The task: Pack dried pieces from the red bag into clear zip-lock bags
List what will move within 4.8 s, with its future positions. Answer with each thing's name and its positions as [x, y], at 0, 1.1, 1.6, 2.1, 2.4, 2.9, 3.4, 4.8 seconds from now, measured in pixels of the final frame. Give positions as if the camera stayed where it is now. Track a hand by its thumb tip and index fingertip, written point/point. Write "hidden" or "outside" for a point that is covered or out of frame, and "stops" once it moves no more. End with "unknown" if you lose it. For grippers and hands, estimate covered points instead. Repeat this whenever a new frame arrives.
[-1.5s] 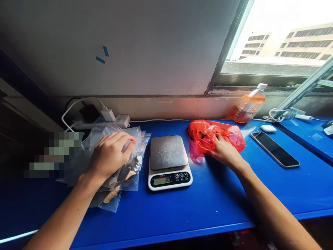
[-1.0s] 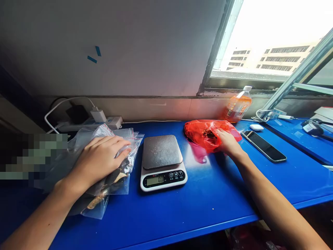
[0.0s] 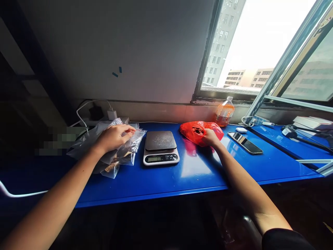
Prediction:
clear zip-lock bag: [117, 153] [117, 153] [117, 153] [117, 153] [117, 153] [111, 141] [114, 143] [150, 151]
left hand: [133, 132]/[135, 132] [133, 134]/[135, 133] [133, 134]/[135, 133] [133, 134]/[135, 133] [133, 134]/[136, 133] [111, 117]/[115, 117] [120, 123]/[120, 115] [155, 135]/[159, 131]
right hand: [202, 137]/[199, 137] [202, 132]/[202, 133] [196, 133]/[201, 135] [196, 135]/[196, 134] [198, 135]/[199, 132] [203, 137]/[199, 132] [202, 130]/[202, 133] [157, 137]/[159, 134]

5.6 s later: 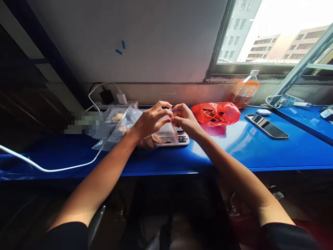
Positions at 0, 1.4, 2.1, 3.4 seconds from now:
clear zip-lock bag: [159, 134] [148, 143] [219, 153] [257, 129]
left hand: [170, 121]/[171, 120] [161, 121]/[164, 121] [188, 134]/[185, 135] [153, 106]/[153, 107]
right hand: [174, 122]/[176, 111] [169, 130]/[161, 120] [232, 108]/[231, 100] [268, 127]/[275, 125]

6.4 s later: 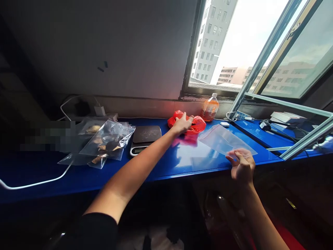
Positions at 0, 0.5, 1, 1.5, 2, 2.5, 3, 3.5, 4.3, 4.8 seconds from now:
red plastic bag: [189, 123] [182, 125] stops
clear zip-lock bag: [227, 143] [179, 143] [162, 151] [153, 154] [161, 163] [161, 162] [163, 161] [161, 152] [162, 161] [192, 146]
left hand: [195, 118]/[189, 116] [163, 134]/[161, 128] [153, 136]/[154, 132] [145, 135]/[150, 133] [149, 142]/[156, 134] [155, 137]/[154, 140] [149, 139]/[145, 145] [144, 135]/[143, 141] [148, 139]/[148, 144] [129, 127]/[129, 128]
right hand: [234, 150]/[237, 151] [196, 156]/[196, 153] [165, 127]/[165, 123] [166, 132]/[162, 128] [160, 140]/[154, 131] [159, 137]/[152, 130] [155, 136]/[149, 132] [165, 129]/[162, 131] [176, 134]/[175, 135] [194, 135]/[194, 136]

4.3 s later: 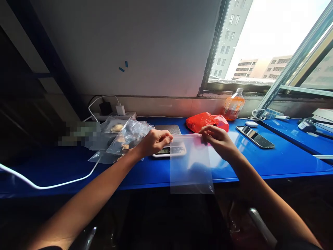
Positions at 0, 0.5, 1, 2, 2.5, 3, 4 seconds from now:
clear zip-lock bag: [190, 164] [216, 147] [218, 148] [225, 150] stops
clear zip-lock bag: [127, 138] [127, 138] [129, 140] [151, 160] [152, 160] [150, 160] [154, 170]
left hand: [172, 139]/[170, 144] [150, 125]/[149, 127] [137, 126]/[136, 117] [159, 130]/[163, 128] [164, 135]/[165, 133] [166, 137]/[165, 137] [163, 133]/[160, 133]
right hand: [203, 134]/[200, 136] [217, 135]/[216, 136] unknown

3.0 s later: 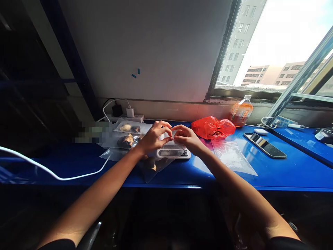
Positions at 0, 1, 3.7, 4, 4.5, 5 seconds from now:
red plastic bag: [213, 128] [213, 128] [215, 123] [213, 123] [217, 120] [216, 118]
clear zip-lock bag: [158, 157] [161, 165] [223, 134] [240, 131] [223, 124] [220, 118]
left hand: [172, 139]/[170, 139] [169, 135]/[166, 136] [215, 134]/[214, 130] [212, 122]/[211, 122] [208, 114]/[214, 107] [208, 123]/[221, 115]
right hand: [174, 139]/[172, 133] [170, 138]/[178, 144] [222, 150]/[229, 148] [237, 147]/[244, 145] [234, 142]/[233, 134] [231, 133]/[229, 125]

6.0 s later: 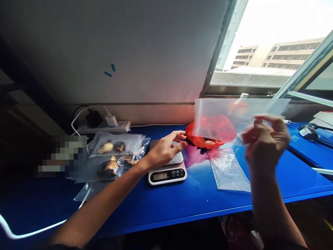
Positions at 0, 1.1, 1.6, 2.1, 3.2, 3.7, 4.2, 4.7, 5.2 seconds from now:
clear zip-lock bag: [239, 119] [173, 185] [171, 207] [176, 198] [225, 187] [230, 172] stops
left hand: [186, 142]/[187, 134] [165, 155]/[162, 159] [167, 164]/[167, 171] [168, 165]/[169, 172] [163, 185]/[155, 193] [146, 145]/[141, 146] [136, 147]/[137, 155] [141, 146]/[141, 150] [140, 146]/[139, 152]
right hand: [251, 122]/[249, 119] [183, 151]/[182, 152] [176, 170]/[170, 163] [174, 164]/[167, 160] [237, 163]/[233, 163] [229, 170]/[231, 166] unknown

